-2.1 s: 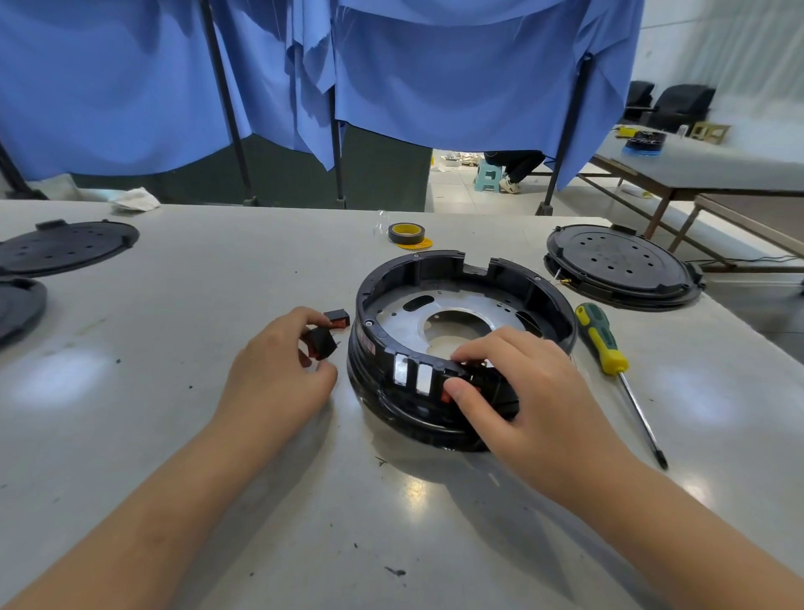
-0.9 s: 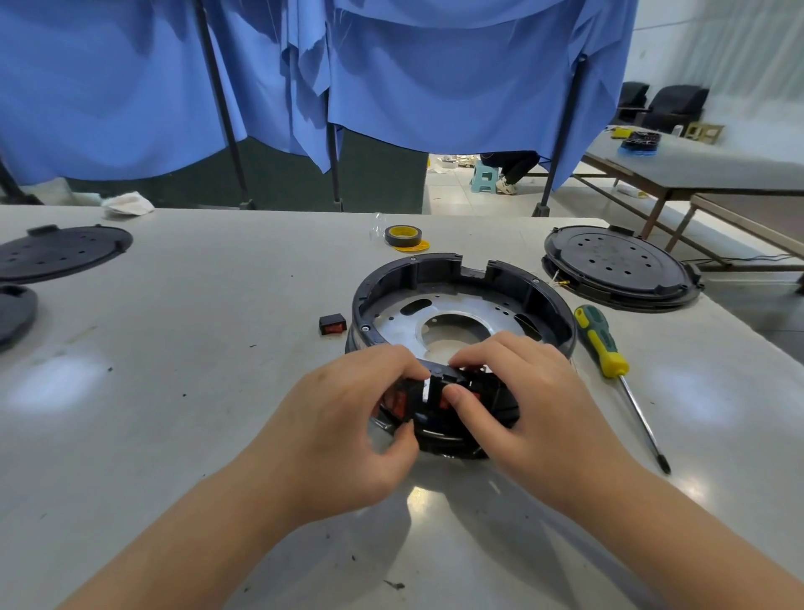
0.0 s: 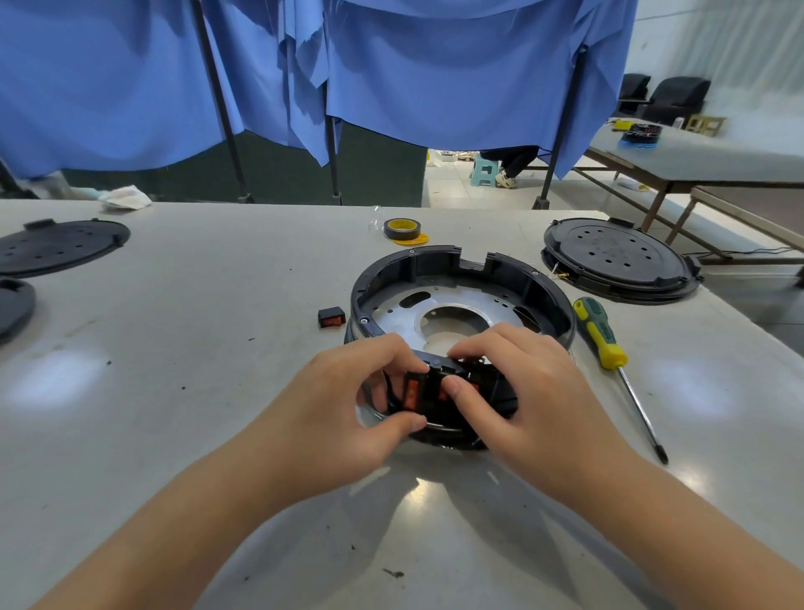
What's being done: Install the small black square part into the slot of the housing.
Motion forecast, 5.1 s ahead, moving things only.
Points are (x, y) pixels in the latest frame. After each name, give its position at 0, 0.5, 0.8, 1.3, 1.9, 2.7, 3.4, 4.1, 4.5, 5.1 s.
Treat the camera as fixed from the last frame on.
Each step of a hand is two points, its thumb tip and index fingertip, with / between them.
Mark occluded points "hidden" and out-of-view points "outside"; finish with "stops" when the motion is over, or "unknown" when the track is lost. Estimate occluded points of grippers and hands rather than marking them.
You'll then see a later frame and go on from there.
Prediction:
black and red rocker switch: (415, 391) (417, 383) (423, 396) (433, 403) (430, 399) stops
left hand: (423, 417)/(429, 378) (421, 411)/(418, 331) (437, 424)/(432, 337) (433, 434)/(430, 353) (419, 418)/(425, 358) (412, 406)/(418, 367) (418, 385)/(421, 364) (419, 375)/(419, 362) (416, 404)/(420, 363) (416, 389)/(417, 365)
right hand: (450, 380)/(448, 359) (449, 378)/(447, 359) (439, 390)/(455, 373) (442, 387)/(461, 376) (438, 419)/(445, 369) (437, 417)/(442, 372) (440, 393)/(444, 372) (443, 383)/(446, 373) (439, 409)/(447, 375) (438, 395)/(448, 377)

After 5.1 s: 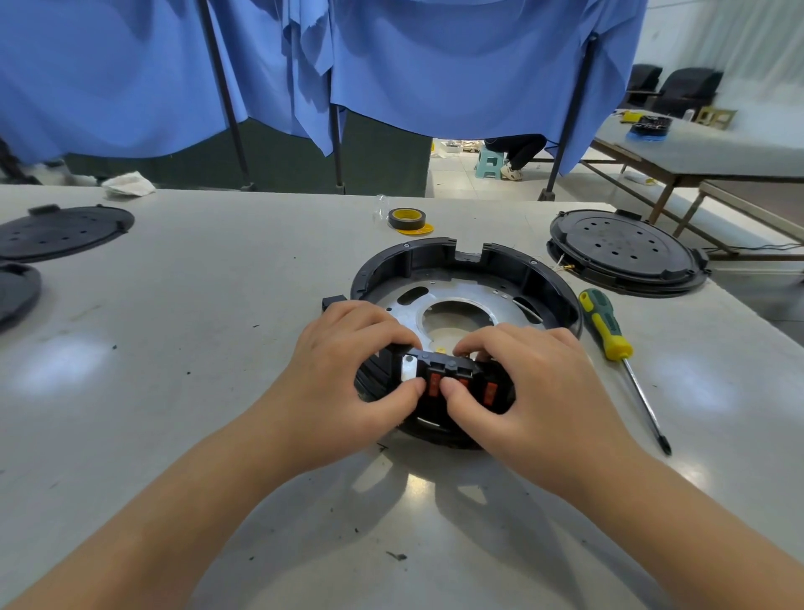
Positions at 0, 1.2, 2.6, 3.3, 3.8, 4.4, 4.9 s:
black and red rocker switch: (333, 303) (340, 304) (394, 342) (435, 366) (453, 362) (423, 359) (412, 373)
left hand: (421, 377)/(422, 353) (337, 330)/(341, 292) (410, 353)/(422, 288) (448, 379)/(473, 311) (453, 380)/(452, 351) (428, 374)/(416, 367) (417, 392)/(397, 386)
right hand: (443, 383)/(452, 365) (447, 371)/(453, 362) (458, 370)/(463, 362) (454, 368)/(455, 369) (476, 353)/(466, 357) (461, 370)/(445, 327) (459, 374)/(444, 333)

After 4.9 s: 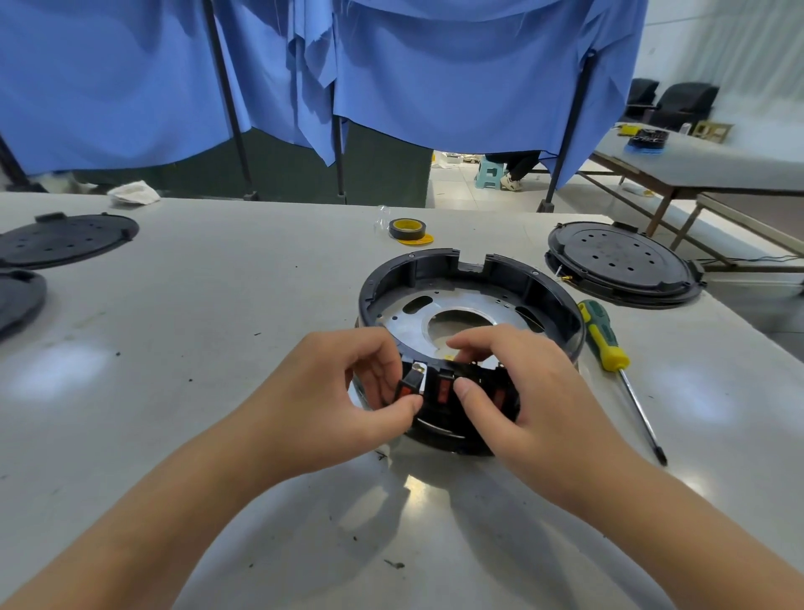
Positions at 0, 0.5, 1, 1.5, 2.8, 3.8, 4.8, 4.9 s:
round black housing with metal plate: (469, 348) (469, 347) (469, 347) (470, 347) (464, 353) (464, 354) (424, 355) (420, 356)
black and red rocker switch: (411, 382) (419, 379) (417, 380) (418, 378) (432, 393) (427, 395) hidden hidden
left hand: (415, 401)/(396, 395) (430, 403)/(405, 399) (425, 395)/(405, 389) (434, 389)/(421, 337) (428, 393)/(432, 364) (456, 418)/(428, 372) (457, 418)/(438, 392) (453, 403)/(426, 397)
right hand: (457, 383)/(443, 343) (458, 383)/(444, 351) (460, 381)/(444, 360) (458, 381)/(447, 366) (448, 388)/(459, 376) (472, 362)/(463, 356) (437, 393)/(467, 398) (461, 370)/(467, 380)

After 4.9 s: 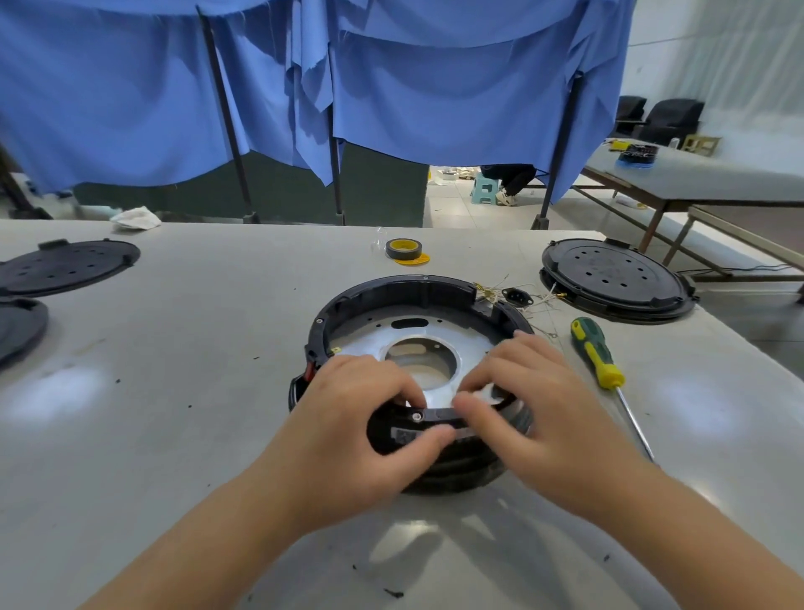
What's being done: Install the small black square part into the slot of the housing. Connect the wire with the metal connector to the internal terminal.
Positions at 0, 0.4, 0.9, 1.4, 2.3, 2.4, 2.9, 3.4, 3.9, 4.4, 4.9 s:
round black housing with metal plate: (417, 380) (395, 380) (396, 385) (397, 386) (396, 386) (397, 388) (395, 403) stops
small black square power socket: (516, 297) (516, 297) (516, 297) (511, 296) (512, 281) (509, 280) (491, 359) (497, 370) (505, 350) (508, 335) (508, 346)
left hand: (449, 427)/(423, 421) (375, 364)/(331, 404) (444, 404)/(436, 409) (456, 413)/(430, 420) (449, 415)/(426, 428) (449, 416)/(424, 428) (445, 402)/(411, 439) (466, 380)/(472, 364) (498, 352)/(511, 352) (500, 334)/(514, 337) (492, 350)/(512, 344)
right hand: (457, 394)/(463, 403) (497, 387)/(478, 354) (436, 441)/(456, 415) (524, 288)/(515, 281) (499, 281)/(514, 273) (501, 283)/(512, 274) (498, 366)/(478, 341) (493, 372)/(480, 345) (514, 349)/(512, 320) (503, 361)/(510, 322) (530, 353)/(510, 340)

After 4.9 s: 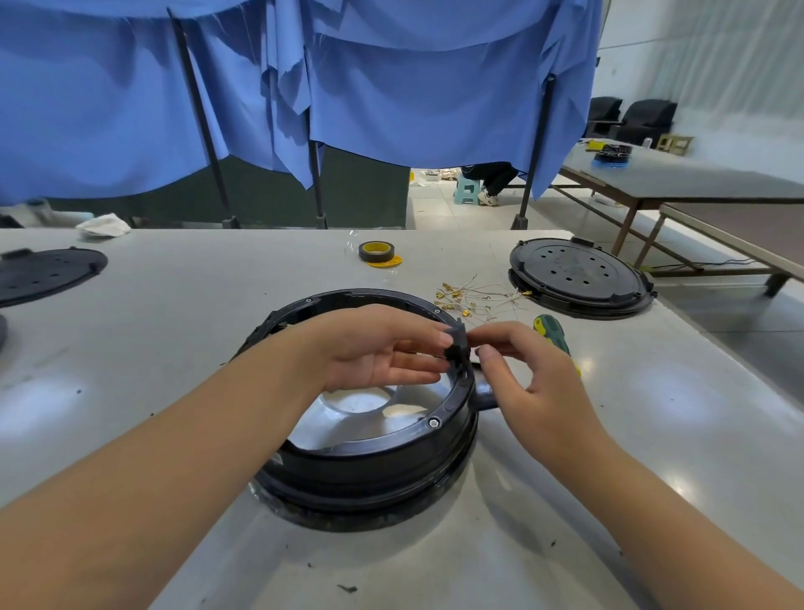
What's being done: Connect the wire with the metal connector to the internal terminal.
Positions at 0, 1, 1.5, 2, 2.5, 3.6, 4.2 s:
left hand: (448, 349)/(465, 342) (453, 359)/(461, 346) (462, 344)/(458, 355) (460, 343)/(457, 356) (461, 341)/(459, 359) (465, 343)/(458, 361) (461, 348)/(457, 359)
right hand: (482, 351)/(463, 339) (460, 353)/(464, 358) (462, 347)/(471, 367) (458, 348)/(469, 372) (459, 346)/(463, 365) (459, 348)/(469, 374) (457, 349)/(469, 370)

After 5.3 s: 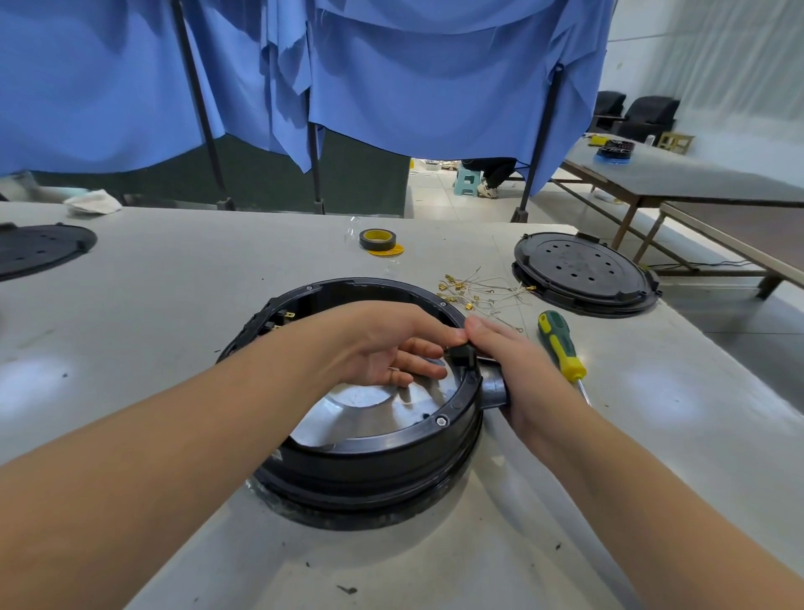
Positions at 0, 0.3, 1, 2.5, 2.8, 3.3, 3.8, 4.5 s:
right hand: (458, 318)/(449, 323) (458, 319)/(462, 311) (460, 357)/(448, 322) (460, 349)/(455, 332) (462, 355)/(451, 330) (458, 353)/(453, 338) (461, 351)/(453, 335) (463, 348)/(460, 331)

